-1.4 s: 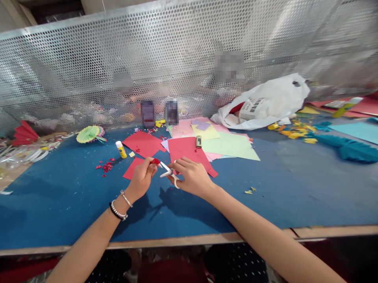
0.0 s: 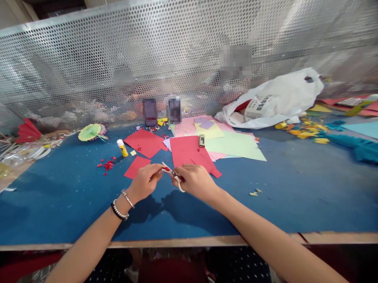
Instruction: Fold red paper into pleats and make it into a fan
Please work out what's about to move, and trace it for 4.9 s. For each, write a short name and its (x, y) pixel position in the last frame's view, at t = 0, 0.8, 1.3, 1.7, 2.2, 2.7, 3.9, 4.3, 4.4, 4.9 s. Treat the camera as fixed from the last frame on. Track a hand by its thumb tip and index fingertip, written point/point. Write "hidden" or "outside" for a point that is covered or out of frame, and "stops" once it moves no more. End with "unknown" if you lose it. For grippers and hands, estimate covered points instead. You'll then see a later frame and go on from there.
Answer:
pleated red paper: (165, 169) (164, 170) (164, 170) (150, 174) (159, 162) (164, 162) (157, 170) (160, 162) stops
white-handled scissors: (174, 174) (173, 174) (172, 173) (178, 168) (182, 158) (190, 162) stops
left hand: (162, 172)/(169, 171) (164, 172)/(165, 179) (163, 170)/(165, 176) (146, 153)/(151, 158) (146, 153)/(145, 151) (154, 159)/(152, 157) (153, 155)/(159, 153) (163, 165)/(168, 167) (165, 168)/(168, 171) (162, 168)/(162, 171)
right hand: (175, 175)/(178, 179) (171, 178)/(178, 182) (166, 178)/(177, 180) (172, 170)/(175, 164) (182, 164)/(183, 149) (171, 170)/(167, 155) (163, 188)/(156, 174) (172, 164)/(169, 150) (171, 164)/(168, 154) (183, 159)/(187, 154)

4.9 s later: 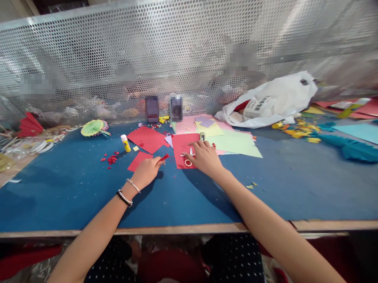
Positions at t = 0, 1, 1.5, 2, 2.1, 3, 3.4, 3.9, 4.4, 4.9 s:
pleated red paper: (163, 159) (146, 163) (150, 167) (147, 169) (147, 170) (154, 175) (153, 177) stops
white-handled scissors: (190, 158) (185, 159) (186, 160) (184, 161) (184, 155) (178, 159) (178, 160) (178, 161) (180, 161) (181, 159)
left hand: (164, 161)/(165, 165) (154, 146)/(154, 155) (155, 151)/(157, 156) unknown
right hand: (184, 154)/(188, 150) (188, 160)/(185, 156) (191, 164)/(189, 159) (194, 160)/(186, 158) (192, 155)/(185, 154) (186, 159)/(178, 156) (188, 157)/(178, 156) (186, 158)/(179, 157) (187, 157)/(179, 157) (188, 156)/(181, 156)

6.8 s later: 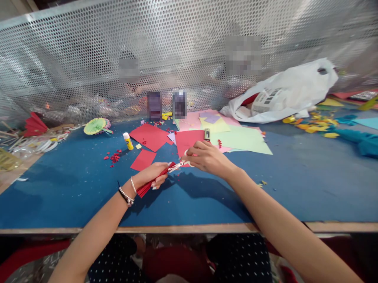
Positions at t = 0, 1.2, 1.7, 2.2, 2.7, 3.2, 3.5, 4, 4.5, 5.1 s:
pleated red paper: (154, 179) (167, 167) (166, 155) (170, 163) (169, 162) (171, 153) (177, 149) (169, 164) (170, 165) (172, 160)
white-handled scissors: (181, 164) (182, 164) (184, 156) (190, 160) stops
left hand: (173, 164)/(173, 174) (159, 147)/(157, 148) (168, 161)/(165, 145) (174, 166)/(173, 165) (170, 162)/(159, 166) (160, 154)/(156, 152) (160, 147)/(164, 151) (170, 154)/(171, 153) (176, 161)/(175, 160) (176, 162)/(174, 164)
right hand: (187, 161)/(181, 159) (176, 157)/(175, 155) (177, 160)/(176, 157) (175, 164)/(174, 163) (180, 161)/(181, 164) (185, 154)/(185, 157) (184, 154)/(186, 158) (172, 171)/(172, 175) (172, 173)/(172, 173) (175, 167)/(177, 170)

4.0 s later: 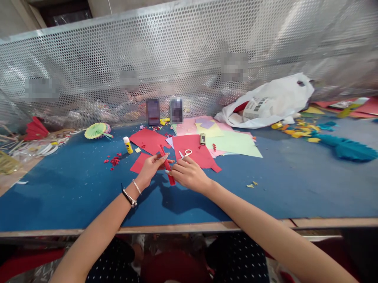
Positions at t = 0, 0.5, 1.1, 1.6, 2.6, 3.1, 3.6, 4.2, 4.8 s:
pleated red paper: (167, 166) (169, 166) (170, 162) (172, 159) stops
left hand: (168, 156)/(170, 155) (174, 162)/(173, 162) (174, 163)/(173, 166) (172, 164)/(173, 168) (175, 166)/(174, 158) (171, 165)/(172, 154) (168, 166)/(169, 153) (169, 165)/(168, 152) (171, 163)/(168, 150)
right hand: (170, 173)/(170, 176) (170, 174)/(171, 175) (173, 168)/(175, 171) (171, 162)/(171, 162) (175, 159)/(172, 147) (177, 165)/(174, 144) (180, 163)/(180, 161) (184, 163)/(186, 169) (181, 163)/(177, 165)

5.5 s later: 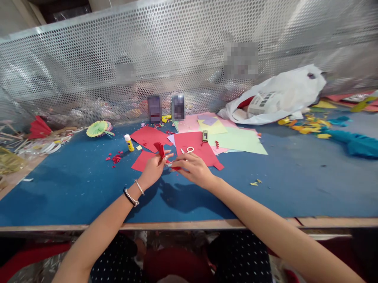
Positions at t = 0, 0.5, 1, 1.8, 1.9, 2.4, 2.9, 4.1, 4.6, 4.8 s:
pleated red paper: (163, 157) (174, 162) (176, 162) (176, 159) (176, 160) (178, 162) (175, 157) (175, 163) stops
left hand: (169, 157)/(171, 151) (176, 169)/(182, 174) (177, 170)/(183, 173) (176, 163)/(179, 168) (175, 165)/(179, 169) (176, 164)/(182, 169) (174, 160)/(175, 158) (173, 167)/(174, 164) (172, 165)/(172, 168) (173, 162)/(173, 168)
right hand: (175, 167)/(170, 167) (178, 164)/(179, 162) (179, 161)/(179, 159) (178, 160)/(180, 158) (178, 160)/(180, 158) (178, 157)/(179, 154) (181, 158)/(188, 152) (182, 163)/(175, 162) (179, 166)/(172, 157) (178, 166)/(171, 157)

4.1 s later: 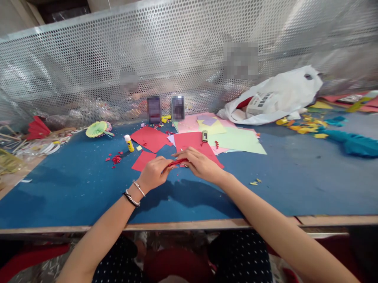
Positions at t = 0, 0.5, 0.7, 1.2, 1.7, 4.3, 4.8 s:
pleated red paper: (176, 163) (175, 163) (176, 162) (175, 164) (175, 162) (163, 157) (163, 156)
left hand: (174, 167)/(175, 164) (173, 165)/(173, 169) (174, 162)/(173, 168) (174, 165)/(174, 166) (173, 164)/(173, 167) (162, 156)/(165, 159) (160, 153)/(163, 163)
right hand: (183, 163)/(176, 162) (180, 166)/(172, 158) (179, 166)/(172, 157) (177, 168)/(176, 165) (181, 160)/(176, 164) unknown

